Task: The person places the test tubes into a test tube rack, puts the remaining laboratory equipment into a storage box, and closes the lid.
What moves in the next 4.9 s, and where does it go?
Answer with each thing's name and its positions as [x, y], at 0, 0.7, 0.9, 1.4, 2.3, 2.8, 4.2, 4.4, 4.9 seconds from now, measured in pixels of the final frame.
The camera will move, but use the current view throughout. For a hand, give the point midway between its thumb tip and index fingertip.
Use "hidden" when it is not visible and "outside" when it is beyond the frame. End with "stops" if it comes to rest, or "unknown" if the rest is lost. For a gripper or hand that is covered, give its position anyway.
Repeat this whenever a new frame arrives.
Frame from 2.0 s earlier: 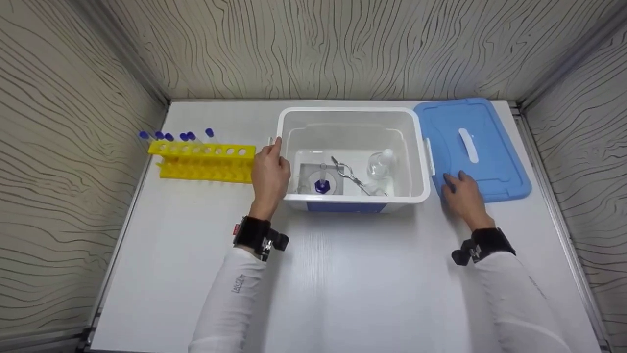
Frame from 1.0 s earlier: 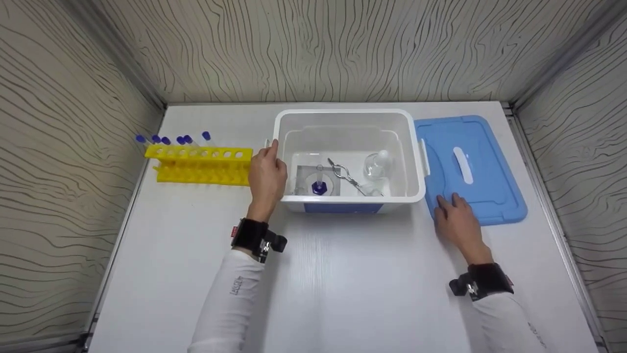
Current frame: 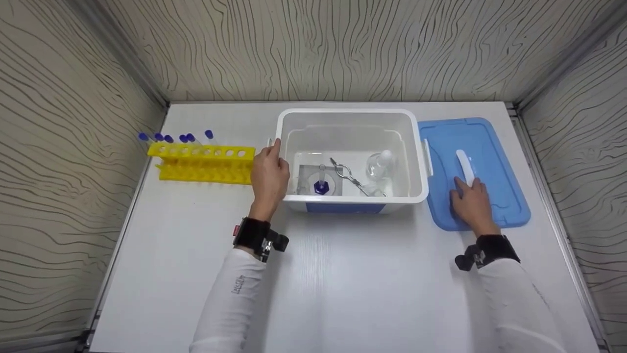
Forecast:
blue box lid with white handle: [469, 173] [470, 188] [470, 192] [471, 192] [470, 193] [471, 198] [504, 181] [507, 172] [506, 144]
right hand: [462, 192] [462, 209] [462, 213] [474, 200] [472, 198] [469, 205] [506, 182] [511, 173] [512, 148]

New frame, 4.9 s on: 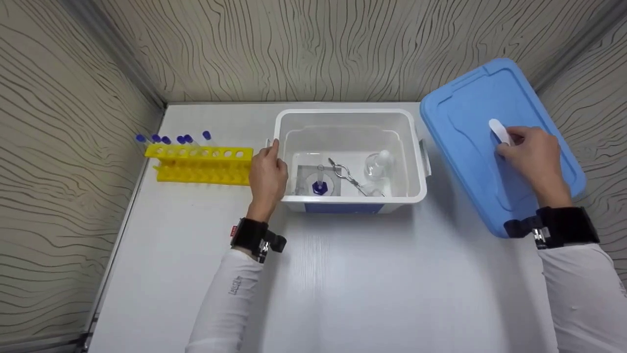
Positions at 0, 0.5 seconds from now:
blue box lid with white handle: [504, 143] [480, 125]
right hand: [509, 147] [492, 132]

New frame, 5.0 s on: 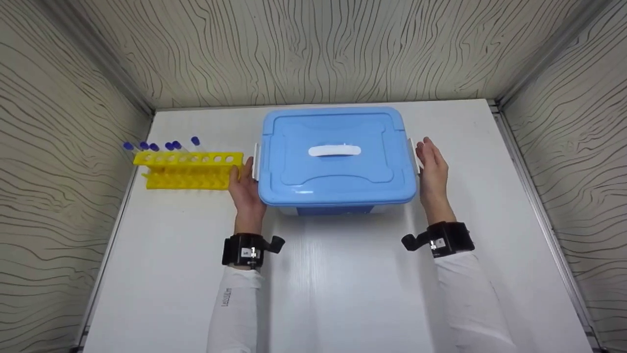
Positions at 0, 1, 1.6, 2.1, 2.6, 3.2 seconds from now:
left hand: [253, 168] [256, 165] [261, 161] [261, 159] [275, 161] [278, 164]
right hand: [432, 149] [429, 151] [430, 147] [430, 147] [416, 148] [411, 153]

